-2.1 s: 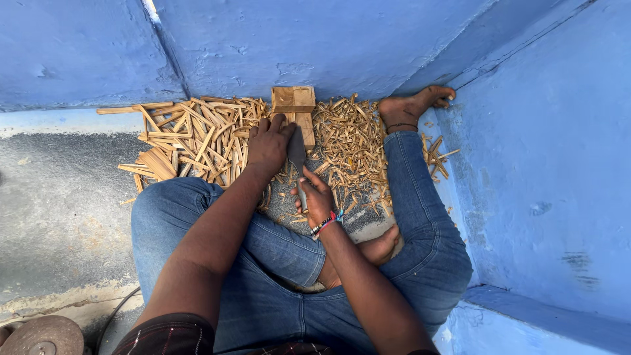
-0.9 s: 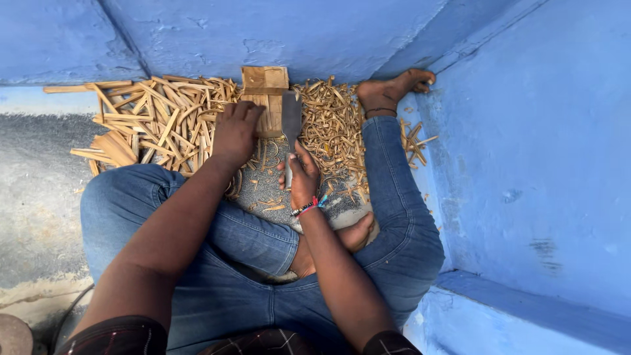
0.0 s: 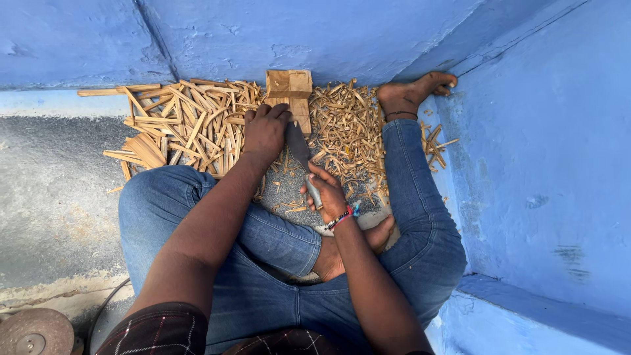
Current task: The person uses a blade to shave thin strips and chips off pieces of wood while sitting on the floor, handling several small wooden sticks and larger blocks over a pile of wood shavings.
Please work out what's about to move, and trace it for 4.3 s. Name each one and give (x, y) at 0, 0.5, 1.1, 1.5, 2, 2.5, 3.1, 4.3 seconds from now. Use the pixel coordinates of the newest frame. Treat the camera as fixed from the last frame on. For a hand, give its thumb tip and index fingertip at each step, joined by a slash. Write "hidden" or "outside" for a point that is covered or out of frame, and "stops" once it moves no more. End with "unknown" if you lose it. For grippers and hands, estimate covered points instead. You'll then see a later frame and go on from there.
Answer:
wide-bladed chisel: (306, 166) (304, 159) (298, 151) (293, 135) (309, 151) (307, 150) (312, 143) (323, 97)
thin wooden stick: hidden hidden hidden hidden hidden (299, 135) (285, 127) (294, 101)
left hand: (279, 125)/(287, 114) (279, 123)/(287, 112) (278, 125)/(286, 113) (271, 120)/(281, 106) (287, 121)/(286, 113) (294, 135)/(304, 129) (280, 118)/(279, 105) (296, 99)/(297, 94)
right hand: (310, 174)/(307, 162) (310, 165)/(305, 154) (301, 154)/(298, 143) (298, 147)/(300, 134) (305, 166)/(309, 154) (302, 164)/(308, 153) (305, 161)/(312, 143) (324, 78)/(331, 80)

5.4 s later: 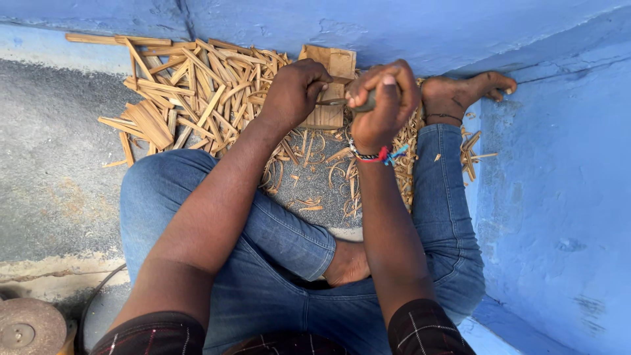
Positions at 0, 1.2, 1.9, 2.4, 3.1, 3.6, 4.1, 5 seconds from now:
wide-bladed chisel: (350, 101) (346, 139) (340, 168) (335, 160) (337, 162) (322, 160) (323, 160) (320, 165)
thin wooden stick: (320, 94) (321, 91) (323, 103) (394, 146) hidden hidden hidden hidden
left hand: (326, 83)/(327, 79) (312, 66)/(304, 71) (312, 86)/(308, 104) (394, 123)/(381, 128) (378, 127)/(383, 113) (176, 55)/(180, 41) (200, 51)/(202, 50) (218, 73)/(218, 60)
right hand: (385, 72)/(370, 88) (361, 162)/(364, 149) (348, 191)/(347, 175) (329, 185)/(330, 168) (332, 185)/(336, 166) (323, 185)/(326, 167) stops

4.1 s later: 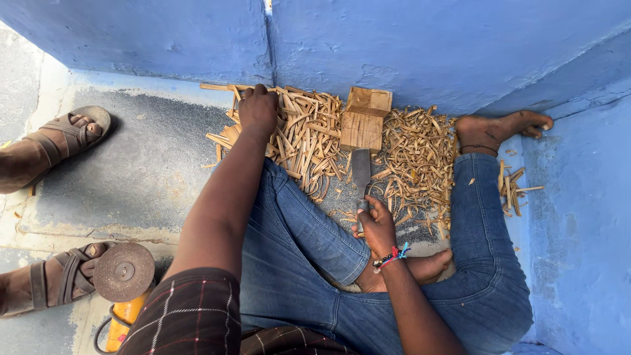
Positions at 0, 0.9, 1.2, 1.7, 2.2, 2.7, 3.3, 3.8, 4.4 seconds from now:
wide-bladed chisel: (361, 188) (357, 192) (356, 190) (358, 188) (355, 189) (354, 189) (353, 188) (374, 183) (369, 178)
flat wooden strip: hidden hidden hidden hidden hidden hidden (280, 86) (328, 130) hidden
left hand: (272, 105)/(274, 105) (282, 119)/(283, 111) (269, 106)/(268, 96) (269, 97)/(269, 88) (239, 95)/(242, 88) (253, 100)/(253, 98) (282, 104)/(278, 97) (325, 134)/(330, 125) (350, 143)/(361, 133)
right hand: (359, 211)/(364, 197) (360, 206)/(362, 194) (359, 205)/(363, 193) (360, 206)/(363, 193) (358, 207)/(361, 193) (358, 207)/(361, 193) (360, 206)/(362, 190) (380, 202)/(383, 186) (370, 200)/(375, 184)

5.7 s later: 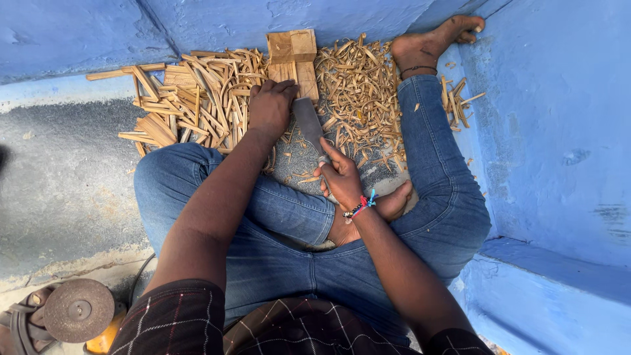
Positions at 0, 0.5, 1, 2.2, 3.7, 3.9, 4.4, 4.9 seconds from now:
wide-bladed chisel: (317, 143) (313, 141) (309, 134) (324, 95) (317, 132) (314, 133) (311, 124) (303, 119)
flat wooden strip: (295, 77) (295, 75) (295, 73) hidden (282, 95) (293, 87) (235, 84) hidden
left hand: (287, 101)/(296, 87) (287, 101)/(295, 88) (288, 100)/(295, 87) (258, 85)/(261, 61) (278, 94)/(280, 90) (275, 89)/(280, 87) (212, 76)/(221, 67) (109, 93)/(104, 85)
right hand: (321, 164)/(322, 139) (317, 158)/(318, 137) (311, 149)/(312, 128) (315, 116)/(324, 98) (315, 144)/(320, 126) (313, 142)/(317, 123) (312, 139)/(316, 119) (304, 137)/(309, 116)

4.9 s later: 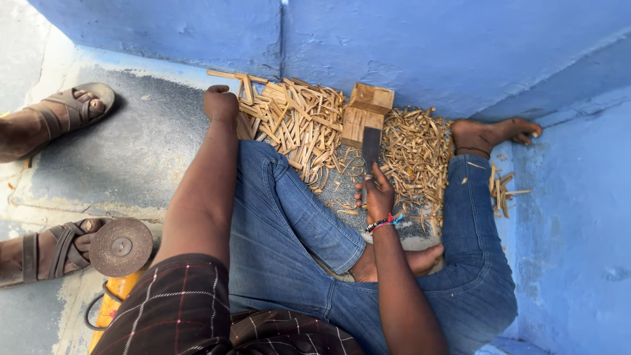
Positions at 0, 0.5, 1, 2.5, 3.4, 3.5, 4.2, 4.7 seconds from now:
wide-bladed chisel: (370, 163) (368, 159) (369, 157) (448, 218) (417, 174) (409, 177) (424, 181) (434, 169)
short wooden slat: (247, 89) (252, 85) (265, 77) outside hidden hidden hidden hidden
left hand: (228, 94)/(227, 88) (259, 98)/(243, 89) (260, 88)/(262, 78) outside (356, 149)/(361, 141) (362, 149)/(363, 142) (369, 157)/(372, 137) (365, 156)/(372, 149)
right hand: (366, 178)/(375, 163) (365, 174)/(374, 160) (365, 172)/(373, 157) (459, 211)/(469, 180) (407, 197)/(416, 181) (399, 198)/(410, 182) (408, 196)/(414, 187) (414, 186)/(425, 172)

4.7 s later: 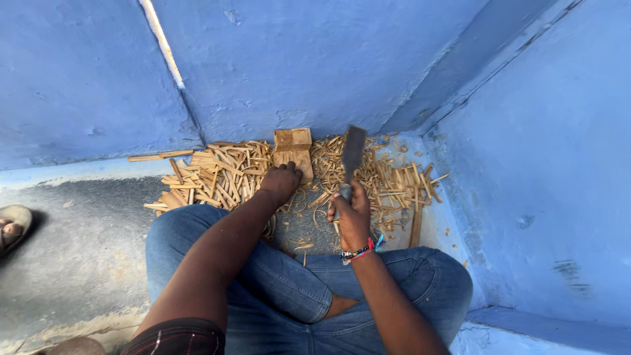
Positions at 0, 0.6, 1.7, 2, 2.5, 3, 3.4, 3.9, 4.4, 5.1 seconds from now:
wide-bladed chisel: (348, 176) (321, 182) (333, 180) (336, 179) (339, 174) (333, 184) (340, 170) (343, 171) (371, 189) (330, 190)
left hand: (291, 183)/(296, 174) (293, 182)/(292, 173) (318, 166)/(318, 136) (313, 163)/(308, 131) (279, 161)/(265, 139) (299, 193)/(278, 174) (305, 180)/(305, 171) (305, 194)/(302, 188) (312, 214)/(306, 197) (302, 189)/(300, 159)
right hand: (336, 195)/(342, 180) (321, 200)/(324, 187) (330, 190)/(334, 183) (332, 191)/(338, 184) (331, 187)/(336, 179) (328, 195)/(329, 193) (331, 184)/(336, 179) (334, 190)/(342, 178) (359, 201)/(363, 195) (326, 216)/(332, 196)

